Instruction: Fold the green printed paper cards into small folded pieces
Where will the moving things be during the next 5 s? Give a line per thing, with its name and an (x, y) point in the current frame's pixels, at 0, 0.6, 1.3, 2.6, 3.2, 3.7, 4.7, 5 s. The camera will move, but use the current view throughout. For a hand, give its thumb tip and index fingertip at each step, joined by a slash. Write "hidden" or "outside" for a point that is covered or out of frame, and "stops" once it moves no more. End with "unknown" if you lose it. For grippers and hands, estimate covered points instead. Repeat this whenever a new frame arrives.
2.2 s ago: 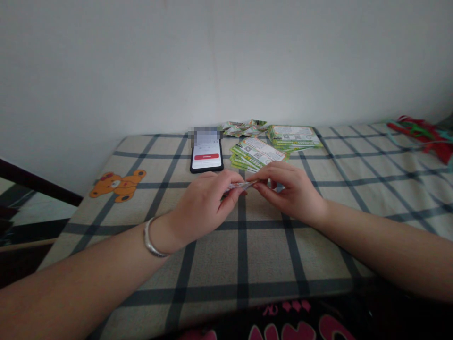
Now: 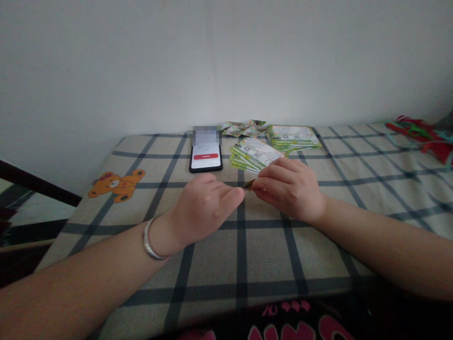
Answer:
folded green printed paper card: (248, 185) (248, 184) (249, 186) (241, 186) (245, 176) (234, 189) (242, 189) (240, 189)
left hand: (238, 195)/(236, 201) (236, 194)/(234, 202) (236, 194)/(239, 194) (236, 191)/(231, 191) (233, 183)/(233, 187) (241, 191)/(237, 194) (240, 191)/(239, 196) (240, 191)/(238, 199)
right hand: (255, 188)/(255, 188) (255, 187)/(255, 188) (254, 186)/(255, 181) (262, 187)/(261, 190) (263, 177)/(265, 178) (257, 189)/(249, 191) (250, 193)/(255, 192) (249, 194)/(254, 193)

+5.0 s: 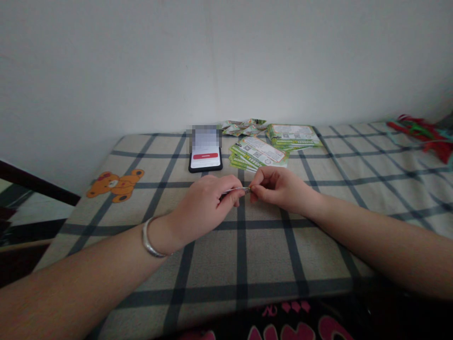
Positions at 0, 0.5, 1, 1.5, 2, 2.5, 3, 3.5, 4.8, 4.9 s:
folded green printed paper card: (240, 189) (240, 191) (234, 192) (232, 189) (231, 188) (242, 175) (247, 167) (243, 176) (244, 179) (244, 180)
left hand: (240, 191)/(238, 199) (242, 191)/(242, 191) (240, 191)/(241, 194) (238, 189)/(240, 194) (239, 188)/(240, 192) (235, 184)/(238, 180) (232, 181)/(229, 172) (238, 185)/(239, 176) (235, 178)/(240, 174) (234, 178)/(238, 172)
right hand: (250, 194)/(255, 193) (253, 193)/(253, 194) (254, 195)/(254, 195) (252, 194)/(250, 192) (250, 189)/(247, 191) (260, 167)/(263, 170) (264, 158)/(272, 156) (249, 186)/(244, 182) (253, 185)/(253, 184) (254, 185)/(254, 184)

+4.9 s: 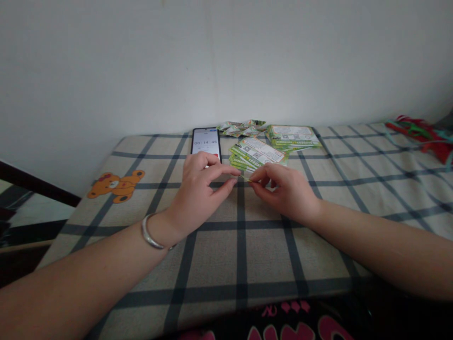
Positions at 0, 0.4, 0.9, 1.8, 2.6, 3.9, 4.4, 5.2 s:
folded green printed paper card: (243, 180) (242, 184) (238, 185) (242, 189) (240, 190) (232, 186) (240, 183) (241, 180)
left hand: (233, 178)/(237, 172) (235, 182)/(241, 181) (236, 185)/(240, 183) (237, 190)/(241, 191) (242, 192)/(242, 197) (239, 185)/(240, 189) (234, 179)/(237, 169) (234, 180)/(234, 169)
right hand: (253, 185)/(253, 184) (254, 189)/(255, 190) (247, 188)/(251, 185) (245, 195)/(249, 193) (248, 196)/(251, 196) (249, 191)/(250, 190) (257, 173)/(263, 174) (249, 184)/(249, 168)

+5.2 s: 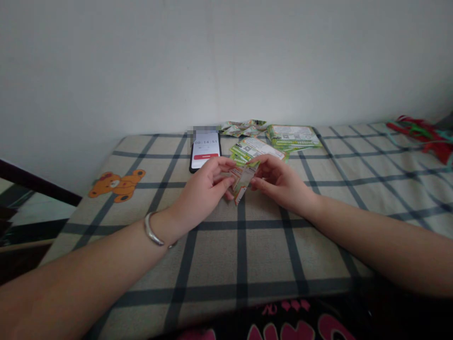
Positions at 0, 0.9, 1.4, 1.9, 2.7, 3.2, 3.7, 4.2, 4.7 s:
folded green printed paper card: (242, 179) (244, 174) (244, 179) (244, 182) (244, 192) (244, 193) (245, 195) (244, 190) (243, 189)
left hand: (235, 180)/(235, 168) (244, 195)/(243, 166) (243, 191)/(245, 168) (241, 190)/(245, 171) (239, 192)/(245, 182) (234, 192)/(237, 189) (232, 193)/(237, 193) (232, 185)/(234, 185) (234, 188)/(233, 187)
right hand: (250, 183)/(250, 167) (248, 182)/(246, 166) (250, 183)/(243, 166) (253, 184)/(243, 169) (258, 191)/(246, 184) (260, 193)/(246, 185) (262, 196)/(245, 191) (256, 193)/(247, 180) (255, 187)/(254, 183)

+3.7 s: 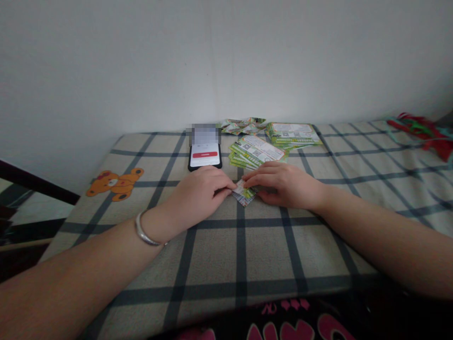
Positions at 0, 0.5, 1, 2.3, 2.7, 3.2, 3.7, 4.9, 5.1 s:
right hand: (261, 193)/(243, 189) (255, 191)/(245, 178) (254, 184)/(253, 181) (257, 191)/(241, 188) (256, 194)/(241, 193) (259, 196)/(244, 195) (257, 195)/(243, 190) (253, 198)/(238, 194) (253, 201)/(239, 197)

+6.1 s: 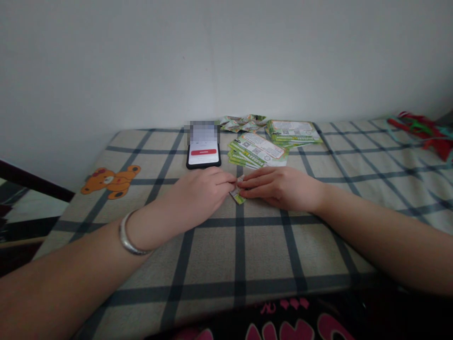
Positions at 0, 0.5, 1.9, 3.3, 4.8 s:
left hand: (228, 191)/(233, 190) (222, 197)/(231, 193) (219, 199)/(229, 194) (221, 199)/(229, 195) (225, 196)/(230, 191)
right hand: (254, 200)/(239, 198) (253, 196)/(238, 189) (250, 194)/(238, 186) (255, 197)/(255, 199) (251, 196)/(252, 195)

